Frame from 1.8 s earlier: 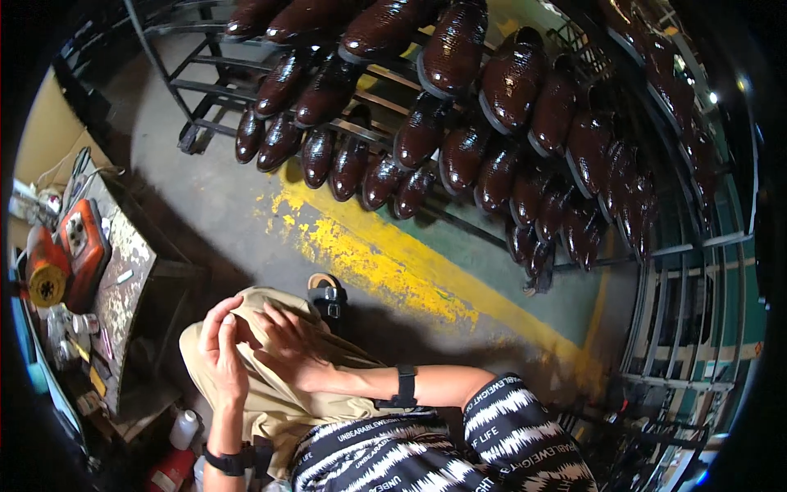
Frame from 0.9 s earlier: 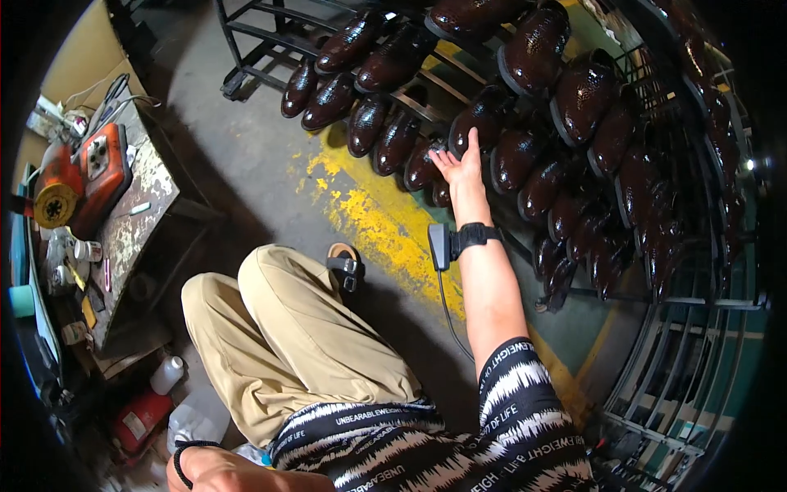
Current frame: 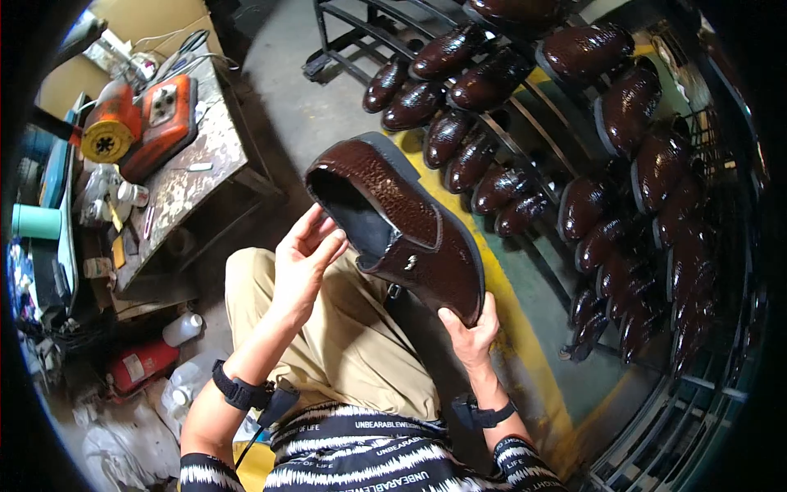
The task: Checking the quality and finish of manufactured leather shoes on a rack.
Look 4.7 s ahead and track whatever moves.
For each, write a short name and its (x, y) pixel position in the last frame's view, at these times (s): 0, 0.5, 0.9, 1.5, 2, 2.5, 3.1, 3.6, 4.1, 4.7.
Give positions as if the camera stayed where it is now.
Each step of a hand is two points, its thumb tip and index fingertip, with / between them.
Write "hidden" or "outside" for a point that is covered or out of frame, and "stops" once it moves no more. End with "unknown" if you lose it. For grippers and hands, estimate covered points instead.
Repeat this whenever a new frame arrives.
glossy brown leather loafer: (400, 228) (383, 248) (379, 229) (477, 206) (577, 170) (586, 172) (611, 183) stops
glossy brown leather loafer: (583, 207) (583, 207) (583, 207) (583, 207) (583, 207) (583, 207) (583, 207) (583, 207) (584, 211) (545, 253)
left hand: (338, 230)/(326, 206) (352, 239)/(325, 202) (388, 260)/(352, 197) (385, 265)/(375, 212) (337, 283)/(352, 264) (335, 285)/(350, 266) stops
right hand: (444, 310)/(461, 294) (466, 316)/(467, 285) (473, 316)/(443, 298) (488, 290)/(464, 281) (543, 173)/(528, 170) (550, 173)/(541, 172) (461, 220)/(457, 220) (563, 240)/(549, 244) (574, 226)/(569, 228) (520, 314)/(521, 298)

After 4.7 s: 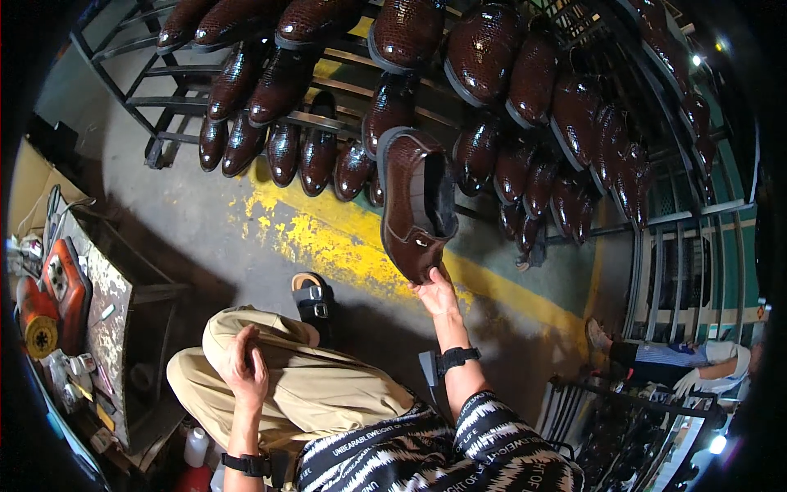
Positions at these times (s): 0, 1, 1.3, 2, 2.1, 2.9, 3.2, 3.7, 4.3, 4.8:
glossy brown leather loafer: (416, 203) (420, 177) (439, 155) (435, 135) stops
glossy brown leather loafer: (476, 155) (476, 155) (476, 155) (476, 155) (477, 153) (390, 225) (360, 221) (382, 213) (430, 209) (494, 169)
right hand: (434, 269)/(429, 252) (440, 246)/(457, 234) (448, 187)/(452, 189) (489, 168)/(470, 170) (488, 167)/(474, 167) (441, 285)/(439, 252) (434, 277)/(435, 240) (453, 270)/(433, 258) (462, 271)/(447, 263) (497, 194)/(488, 187)

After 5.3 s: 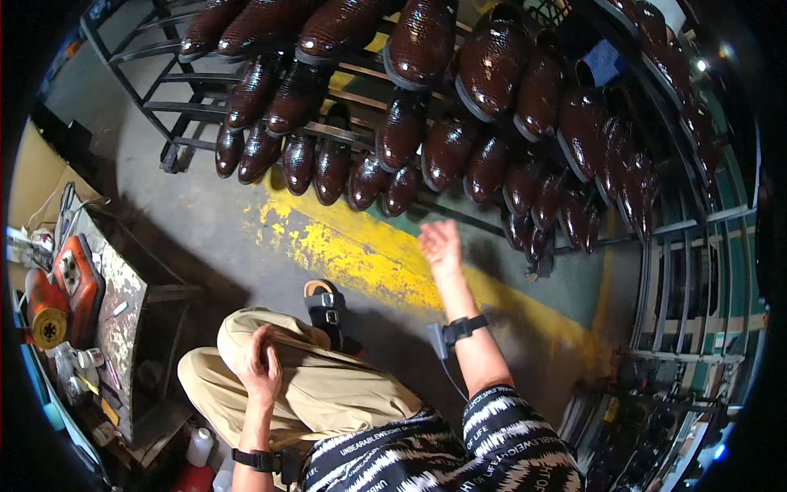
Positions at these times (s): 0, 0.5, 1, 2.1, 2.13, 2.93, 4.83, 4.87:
left hand: (266, 347)/(266, 328) (260, 346)/(261, 328) (270, 342)/(271, 323) (217, 357)/(226, 354) (208, 368)/(216, 364) (137, 367)/(151, 362) (103, 360)/(114, 360) (106, 360)/(117, 360)
right hand: (450, 220)/(434, 222) (305, 351)/(299, 330) (295, 383)/(298, 346) (318, 357)/(333, 347) (325, 356)/(337, 348) (434, 185)/(462, 185) (382, 212)/(381, 199) (376, 209)/(381, 197)

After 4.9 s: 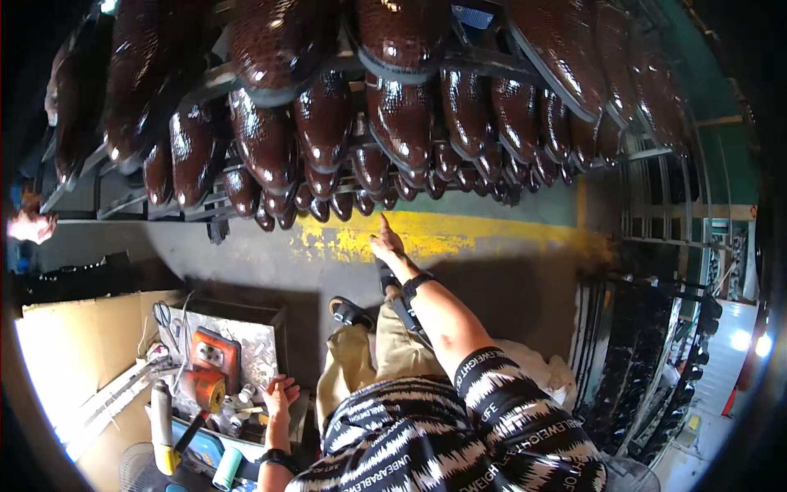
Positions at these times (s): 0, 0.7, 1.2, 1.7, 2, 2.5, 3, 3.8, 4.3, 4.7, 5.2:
left hand: (280, 380)/(284, 376) (315, 355)/(317, 355) (294, 345)/(297, 340) (285, 396)/(289, 394) (280, 381)/(284, 378) (277, 377)/(281, 374) (274, 377)/(277, 374) (276, 376)/(280, 373) (276, 377)/(278, 374) (282, 390)/(285, 387) (296, 398)/(300, 395)
right hand: (374, 232)/(374, 221) (369, 207)/(369, 202) (431, 228)/(444, 226) (448, 229)/(446, 230) (418, 302)/(414, 296) (425, 314)/(424, 305) (423, 315)/(423, 307) (421, 312)/(420, 301) (433, 263)/(450, 239) (442, 254)/(461, 232) (455, 263)/(472, 241)

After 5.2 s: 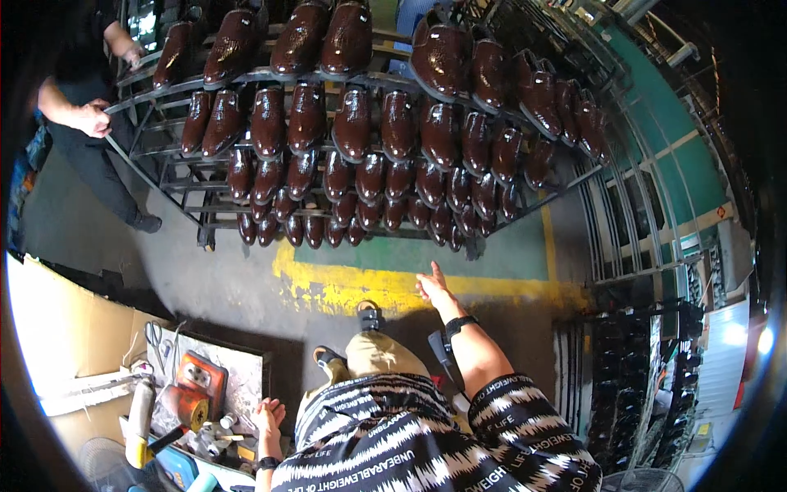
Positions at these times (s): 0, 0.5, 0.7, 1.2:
left hand: (263, 399)/(267, 397) (284, 419)/(290, 416) (295, 422)/(300, 419) (331, 414)/(333, 412)
right hand: (416, 275)/(433, 261) (431, 336)/(430, 329) (469, 323)/(469, 319) (565, 227)/(572, 227)

